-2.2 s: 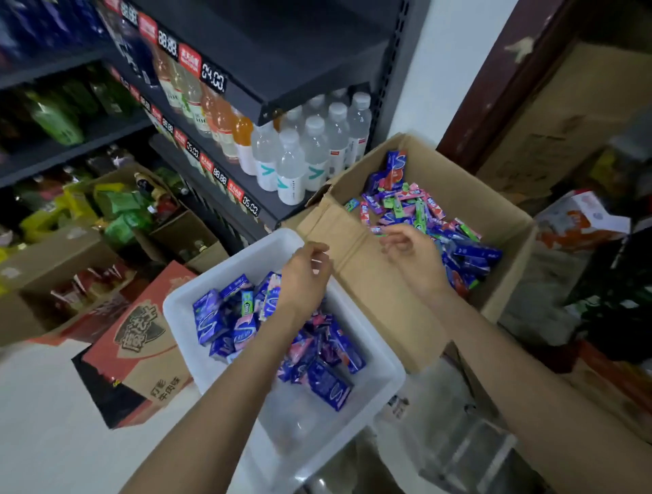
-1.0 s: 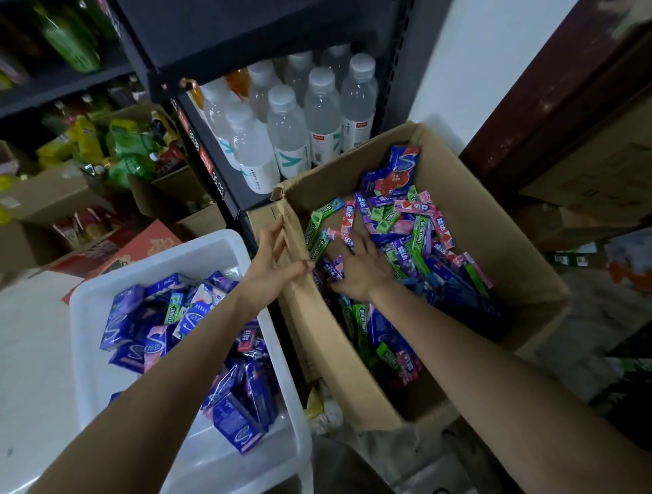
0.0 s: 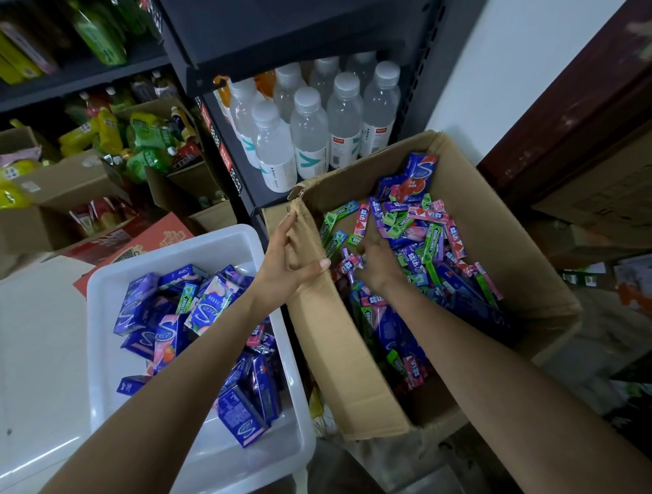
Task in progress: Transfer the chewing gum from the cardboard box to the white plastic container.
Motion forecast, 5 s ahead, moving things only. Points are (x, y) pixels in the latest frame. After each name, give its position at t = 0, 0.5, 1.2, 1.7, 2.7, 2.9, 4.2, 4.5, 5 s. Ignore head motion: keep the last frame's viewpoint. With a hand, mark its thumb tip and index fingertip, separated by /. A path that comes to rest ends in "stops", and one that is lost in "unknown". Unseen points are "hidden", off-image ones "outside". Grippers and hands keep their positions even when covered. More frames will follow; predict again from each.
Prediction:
pink and green gum sticks: hidden (349, 269) (355, 248) (284, 255) (222, 404) stops
left hand: (328, 260)/(296, 212) (328, 259)/(298, 210) (330, 257)/(295, 212) (233, 240)/(238, 241) (237, 277)/(244, 267) (304, 241)/(282, 208) (309, 233)/(297, 184) stops
right hand: (354, 270)/(358, 247) (347, 279)/(344, 271) (354, 254)/(357, 244) (246, 270)/(249, 250) (323, 291)/(310, 278) (361, 245)/(358, 233) (338, 252)/(339, 218) (333, 242)/(338, 218) (325, 239)/(321, 235)

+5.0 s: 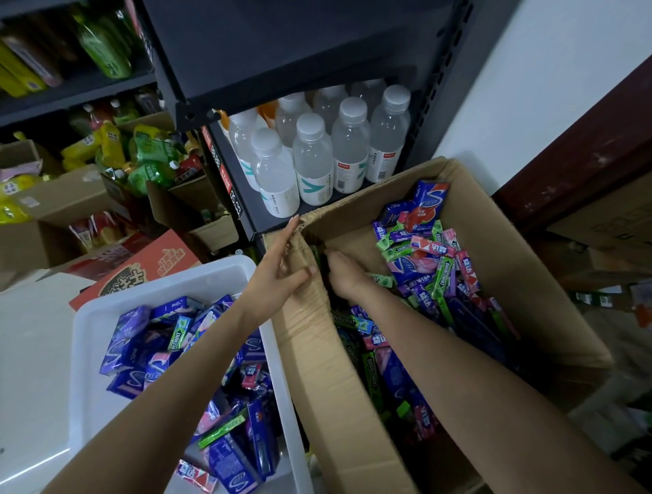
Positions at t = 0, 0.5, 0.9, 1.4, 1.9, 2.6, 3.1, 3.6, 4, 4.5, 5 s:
bunch of mostly green gum sticks: (330, 258) (326, 264) (355, 274) (347, 280) (351, 277) (312, 279) (190, 409) (179, 480) stops
handful of blue, red and pink gum packs: hidden hidden hidden hidden hidden hidden hidden hidden hidden (423, 348) (440, 348)
left hand: (313, 268)/(298, 216) (317, 268)/(301, 216) (316, 267)/(299, 215) (316, 267)/(299, 215) (316, 266)/(299, 216) (282, 265)/(287, 255) (151, 411)/(157, 391) (155, 385)/(174, 369) (369, 334)/(372, 318) (440, 368)/(408, 343) (446, 346)/(426, 320)
right hand: (328, 269)/(324, 264) (322, 279)/(323, 265) (359, 289)/(352, 253) (351, 310)/(353, 261) (349, 295)/(346, 260) (282, 300)/(287, 266) (179, 409)/(186, 382) (262, 403)/(253, 380) (418, 340)/(408, 329) (444, 363)/(439, 305) (460, 346)/(470, 328)

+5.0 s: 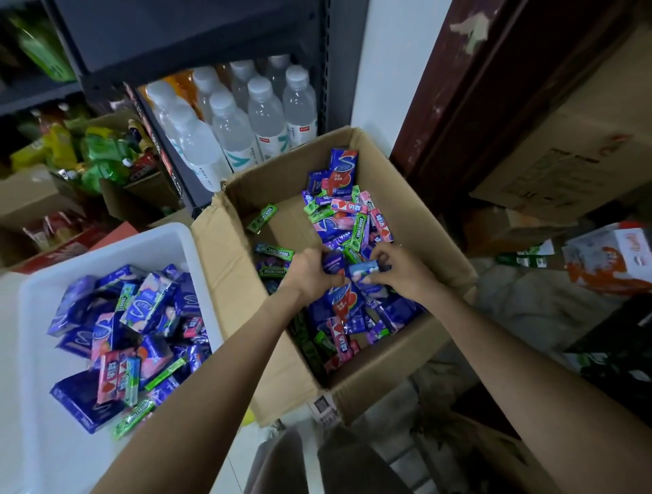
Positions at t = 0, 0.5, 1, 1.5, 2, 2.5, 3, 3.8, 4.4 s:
handful of blue, red and pink gum packs: (348, 283) (208, 274) (141, 355) (146, 369) stops
handful of dark and light blue gum packs: hidden hidden hidden hidden (353, 281) (366, 281) (372, 273) (363, 266) (140, 323)
left hand: (348, 277)/(333, 260) (179, 251)/(173, 233) (129, 359)/(125, 316) (153, 300)/(167, 284) (341, 274)/(341, 261) (351, 298)/(348, 274) (349, 285)/(351, 269) (334, 256)/(327, 250) (130, 282)/(133, 283)
right hand: (363, 279)/(370, 263) (216, 241)/(231, 248) (156, 335)/(161, 316) (231, 306)/(224, 289) (366, 280)/(374, 244) (374, 308)/(374, 239) (388, 255)/(383, 243) (365, 258)/(380, 250) (211, 281)/(197, 294)

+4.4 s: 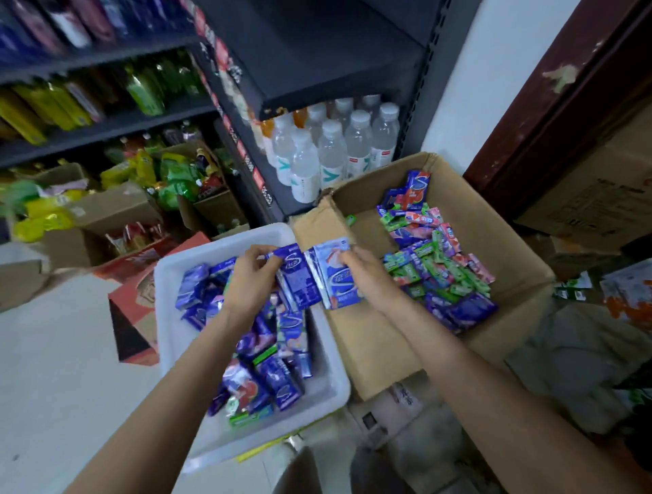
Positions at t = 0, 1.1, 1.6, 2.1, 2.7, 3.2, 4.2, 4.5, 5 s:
handful of dark and light blue gum packs: (316, 275) (249, 390) stops
blue and red watermelon gum packs: (412, 190) (412, 190) (412, 190) (404, 202) (401, 218) (400, 214) (292, 245) (267, 276) (244, 292)
left hand: (277, 256)/(282, 256) (343, 242)/(349, 239) (412, 217)/(396, 205) (394, 211)/(391, 199) (393, 201)/(384, 211) (408, 215)/(386, 218) (280, 264)/(256, 234) (233, 280)/(226, 251) (281, 250)/(287, 239)
right hand: (338, 260)/(334, 267) (399, 256)/(389, 246) (435, 219)/(440, 202) (405, 208)/(414, 198) (399, 217)/(413, 205) (406, 215)/(407, 211) (305, 245)/(310, 210) (279, 277)/(281, 245) (330, 250)/(324, 234)

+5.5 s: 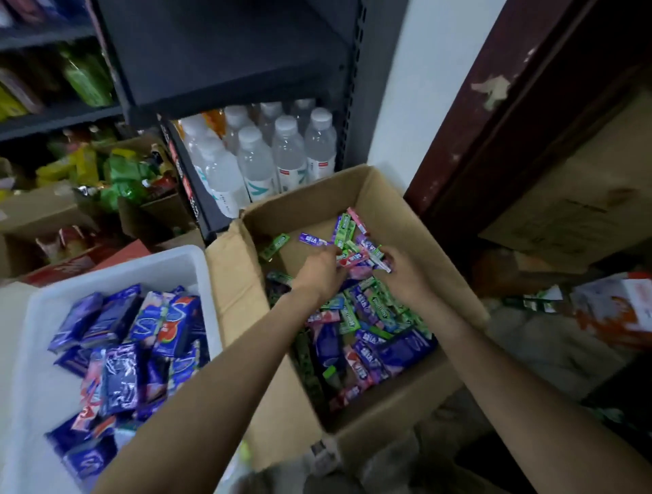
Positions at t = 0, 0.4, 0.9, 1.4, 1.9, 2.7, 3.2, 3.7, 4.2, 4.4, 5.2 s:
handful of pink, purple and green gum: (354, 262) (356, 267) (361, 268) (362, 278) (328, 251) (167, 346) (157, 337) stops
bunch of purple and green gum sticks: hidden hidden hidden hidden hidden (332, 245) (332, 245) (346, 242) (343, 243) (341, 240) (349, 239)
left hand: (347, 267)/(337, 250) (355, 287)/(335, 250) (369, 289)/(353, 250) (360, 283)/(354, 259) (324, 252)/(312, 222) (137, 362)/(139, 313) (190, 295)/(202, 282) (333, 261)/(325, 240) (313, 254)/(305, 235) (314, 248)/(290, 237) (348, 245)/(339, 235)
right hand: (370, 273)/(374, 254) (366, 281)/(369, 246) (366, 274)/(371, 249) (364, 268)/(369, 266) (332, 236)/(335, 221) (183, 351)/(191, 323) (269, 296)/(261, 282) (365, 256)/(371, 232) (356, 257)/(362, 225) (351, 257)/(359, 233) (347, 234)/(350, 241)

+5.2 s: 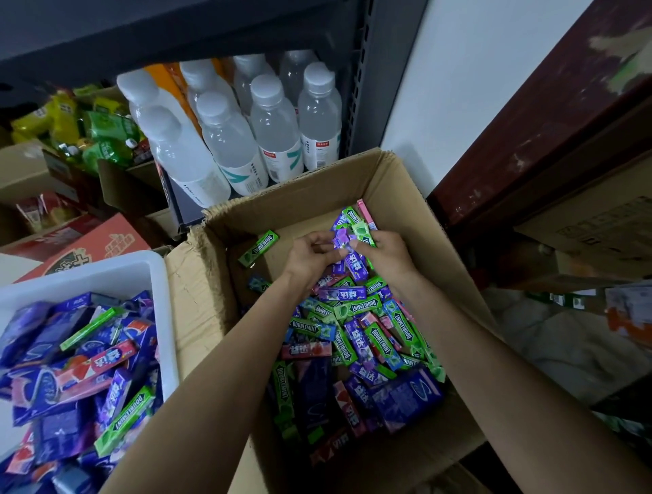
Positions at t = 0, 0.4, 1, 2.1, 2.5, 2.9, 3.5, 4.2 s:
bunch of purple and green gum sticks: (350, 247) (334, 256) (79, 312) (108, 316) stops
bunch of green, purple and pink gum sticks: hidden hidden (349, 227) (349, 227) (349, 227) (344, 227) (340, 232) (334, 244)
left hand: (348, 255)/(338, 240) (324, 258)/(314, 236) (56, 313)/(60, 284) (200, 289)/(217, 275) (303, 251)/(283, 230) (313, 260)/(302, 233) (320, 248)/(323, 226) (324, 250)/(319, 236)
right hand: (347, 241)/(352, 247) (328, 240)/(322, 242) (63, 314)/(77, 286) (286, 297)/(283, 282) (348, 265)/(353, 232) (343, 259)/(345, 240) (342, 239)/(359, 222) (343, 250)/(344, 249)

